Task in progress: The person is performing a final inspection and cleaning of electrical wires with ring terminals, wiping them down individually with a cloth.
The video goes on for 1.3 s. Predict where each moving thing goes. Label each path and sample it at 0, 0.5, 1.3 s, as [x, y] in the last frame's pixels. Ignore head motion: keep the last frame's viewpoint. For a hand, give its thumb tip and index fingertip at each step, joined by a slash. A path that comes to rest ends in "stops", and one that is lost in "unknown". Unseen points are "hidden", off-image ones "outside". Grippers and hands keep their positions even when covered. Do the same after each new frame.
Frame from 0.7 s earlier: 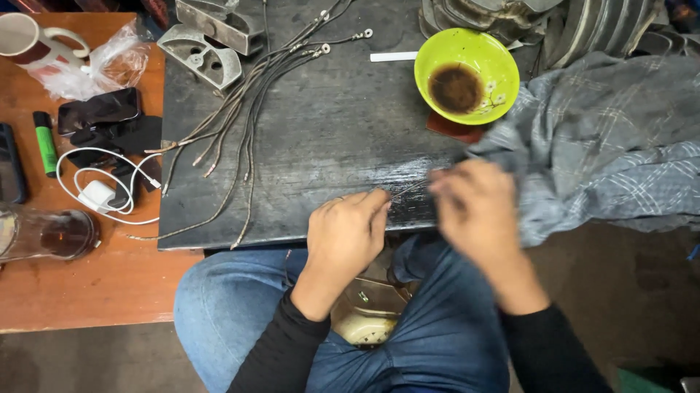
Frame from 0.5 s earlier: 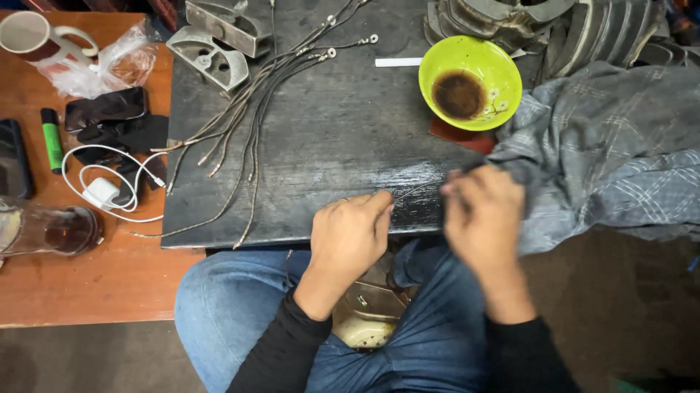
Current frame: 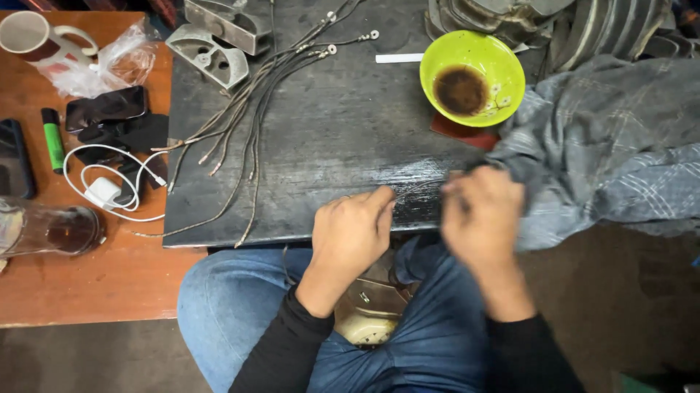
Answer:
gray plaid cloth: [602, 147] [602, 151] [621, 146]
right hand: [447, 197]/[445, 198] [432, 200]/[429, 203] [461, 189]/[461, 188]

